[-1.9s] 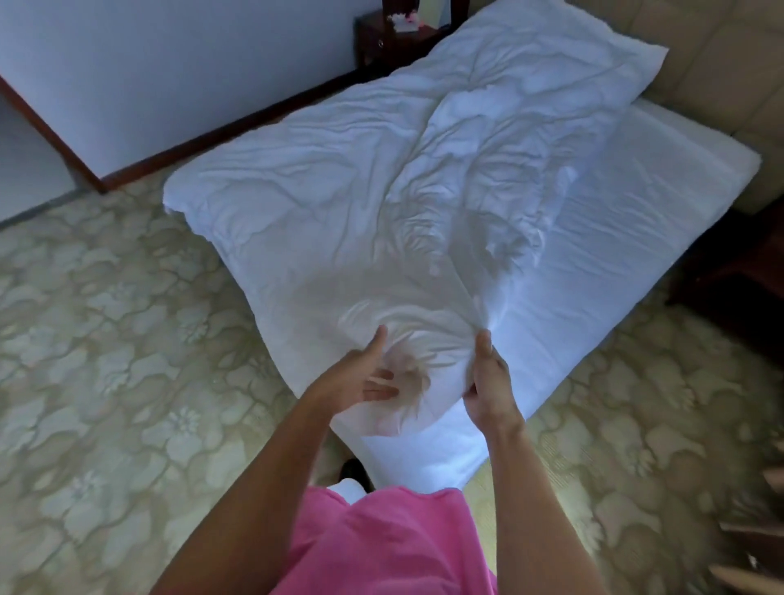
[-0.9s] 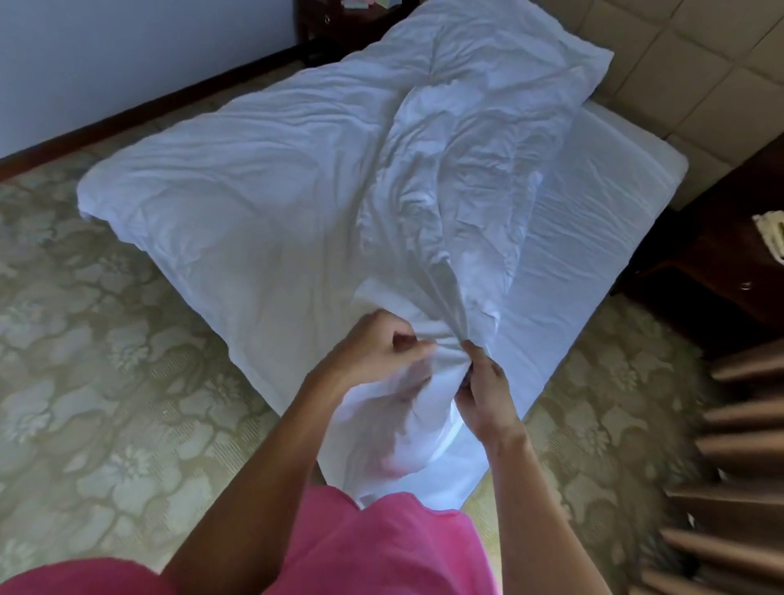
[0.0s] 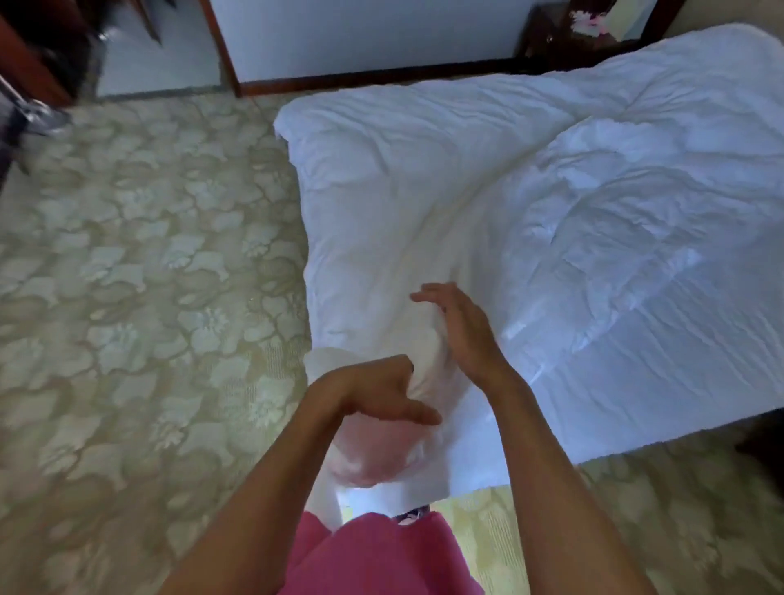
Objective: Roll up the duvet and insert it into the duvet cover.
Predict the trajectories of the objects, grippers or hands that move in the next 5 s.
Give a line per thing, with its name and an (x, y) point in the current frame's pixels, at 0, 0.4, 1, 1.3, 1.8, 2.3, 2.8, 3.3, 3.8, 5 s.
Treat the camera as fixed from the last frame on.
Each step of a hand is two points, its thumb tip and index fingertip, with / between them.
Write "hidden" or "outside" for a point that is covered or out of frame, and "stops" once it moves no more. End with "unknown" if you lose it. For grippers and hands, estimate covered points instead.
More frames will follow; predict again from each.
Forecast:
white duvet in its cover: (514, 202) (568, 285) (607, 444) (670, 519) outside outside outside (496, 232) stops
left hand: (439, 414)/(395, 411) (465, 564)/(424, 547) outside outside outside outside outside outside outside outside
right hand: (449, 285)/(411, 300) (485, 440)/(513, 487) outside outside outside outside outside outside outside outside

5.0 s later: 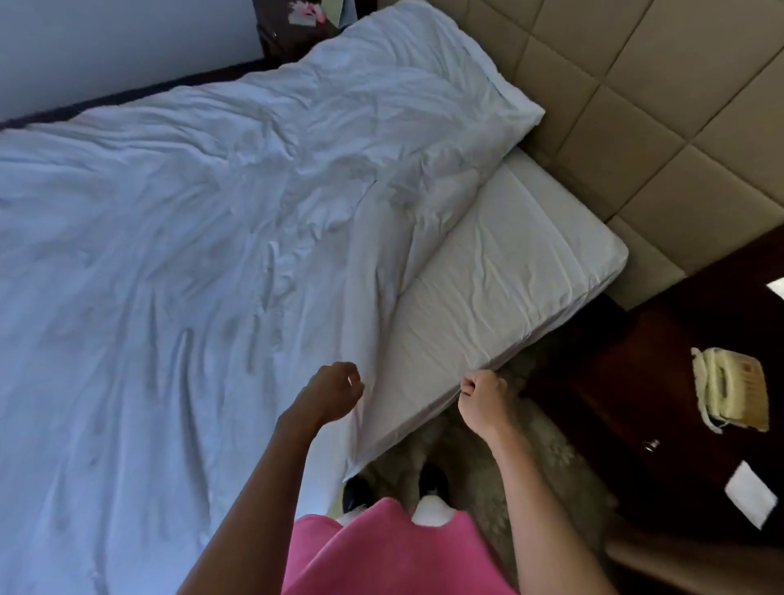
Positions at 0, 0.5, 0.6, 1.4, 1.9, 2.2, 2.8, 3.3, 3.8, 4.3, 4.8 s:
white duvet in its cover: (233, 264) (233, 264) (268, 217) (276, 203) (299, 208) (279, 201) (280, 217) (345, 193) (478, 231) (542, 233) (593, 214)
left hand: (361, 383)/(356, 391) (301, 352)/(303, 359) (301, 344)/(305, 350) (322, 312)/(315, 316) (338, 270)/(339, 289) (381, 300)/(379, 290) (406, 283)/(406, 298) (493, 247)/(481, 230) (660, 363)/(690, 351) (601, 333)/(574, 287) (756, 269)/(769, 256)
right hand: (478, 395)/(476, 398) (378, 312)/(386, 312) (371, 300)/(380, 302) (383, 284)/(382, 297) (444, 250)/(423, 261) (404, 245)/(419, 264) (433, 282)/(442, 294) (505, 328)/(501, 338) (668, 320)/(658, 333) (713, 305)/(695, 329) (750, 311)/(750, 281)

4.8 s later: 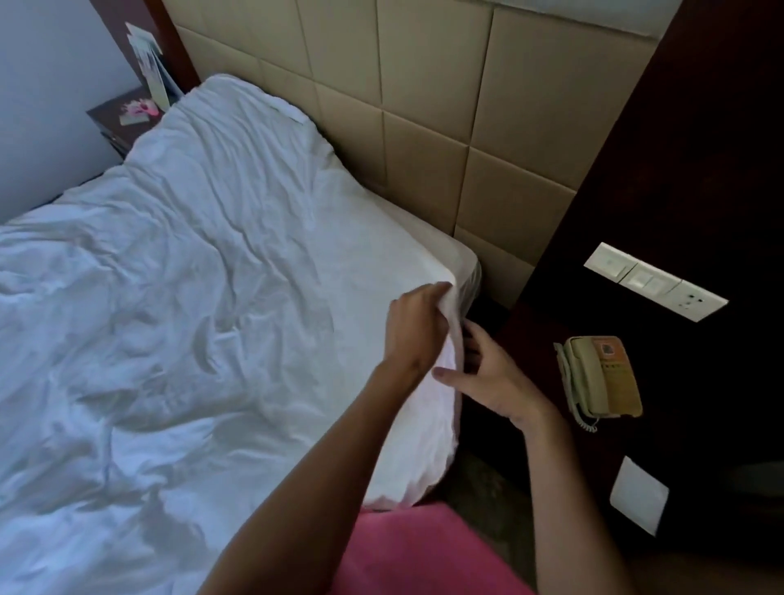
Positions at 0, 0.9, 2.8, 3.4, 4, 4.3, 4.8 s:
white duvet in its cover: (178, 325) (186, 240) (379, 213) (400, 196) (387, 182) (359, 204) (314, 204)
left hand: (432, 311)/(449, 290) (333, 287)/(344, 278) (581, 229)/(565, 205) (587, 248)/(558, 202) (569, 263)/(572, 240) (533, 260)/(536, 246) (469, 237)/(467, 228)
right hand: (430, 365)/(447, 319) (409, 303)/(438, 273) (609, 211)/(609, 229) (608, 183)/(598, 189) (598, 200)/(591, 210) (564, 193)/(561, 205) (528, 195)/(513, 163)

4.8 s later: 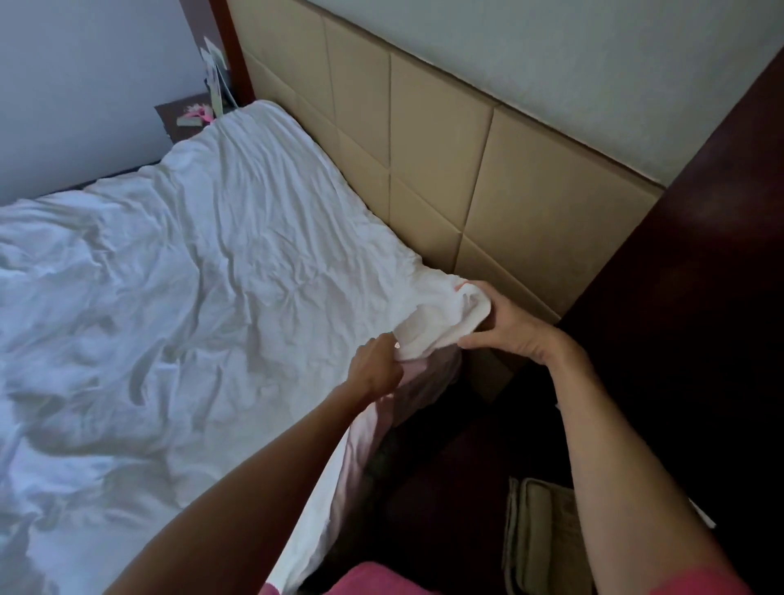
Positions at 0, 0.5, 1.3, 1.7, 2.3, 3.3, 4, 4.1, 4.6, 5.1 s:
white duvet in its cover: (172, 313) (131, 329) (85, 268) (82, 185) (126, 165) (121, 333) (121, 333) (121, 333) (121, 333) outside
left hand: (385, 366)/(395, 348) (355, 389)/(349, 405) (194, 221)/(204, 223) (175, 128)/(187, 134) (189, 141)/(196, 152) (184, 304)/(201, 307) outside/(23, 582) outside outside (1, 594)/(28, 576)
right hand: (459, 340)/(454, 295) (459, 250)/(450, 270) (420, 194)/(408, 196) (382, 142)/(374, 141) (352, 126)/(344, 129) (303, 248)/(297, 256) (178, 418)/(177, 427) (167, 431)/(167, 441) (123, 477)/(120, 481) (66, 462)/(115, 463)

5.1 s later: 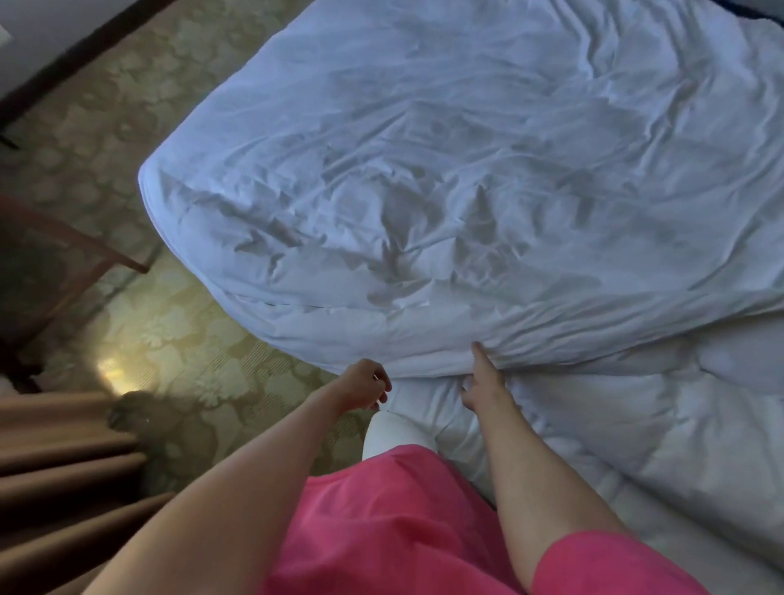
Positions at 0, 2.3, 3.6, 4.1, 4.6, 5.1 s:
white duvet in its cover: (521, 209) (251, 67) outside outside outside outside
left hand: (370, 384)/(386, 391) (133, 97)/(150, 69) outside outside outside outside
right hand: (470, 335)/(476, 357) (165, 64)/(156, 66) (199, 39)/(229, 47) outside outside outside

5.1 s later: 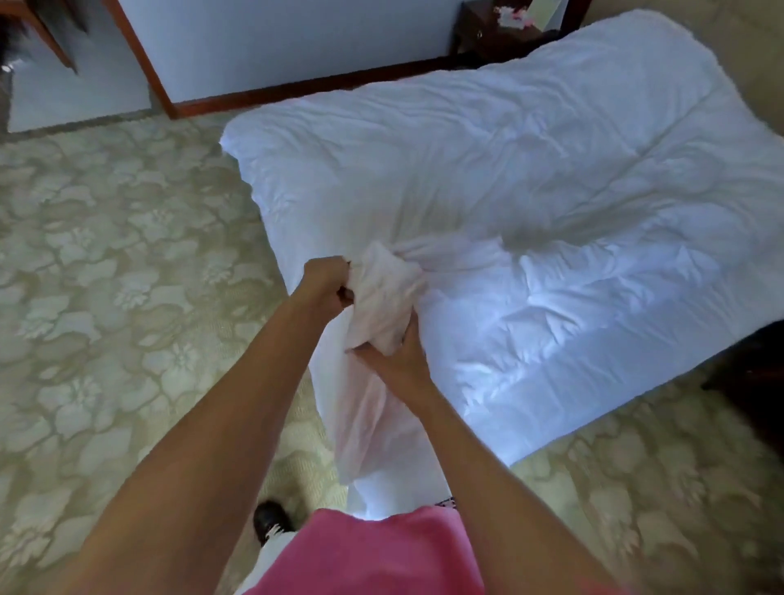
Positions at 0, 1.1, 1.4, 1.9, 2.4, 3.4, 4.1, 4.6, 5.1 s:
white duvet in its cover: (490, 202) (442, 177) (439, 159) (417, 127) (368, 106) (356, 111) (374, 113) (355, 129) (355, 129)
left hand: (346, 280)/(352, 269) (294, 221)/(287, 221) (356, 170)/(368, 175) (323, 167)/(332, 176) (307, 31)/(315, 43) (244, 96)/(249, 106) (266, 117)/(281, 122) (222, 188)/(221, 194) (197, 171)/(197, 179)
right hand: (345, 336)/(382, 302) (327, 309)/(372, 296) (326, 298)/(373, 307) (351, 356)/(360, 348) (326, 292)/(334, 277) (283, 289)/(298, 287) (273, 322)/(297, 305) (246, 322)/(243, 319) (252, 270)/(244, 270)

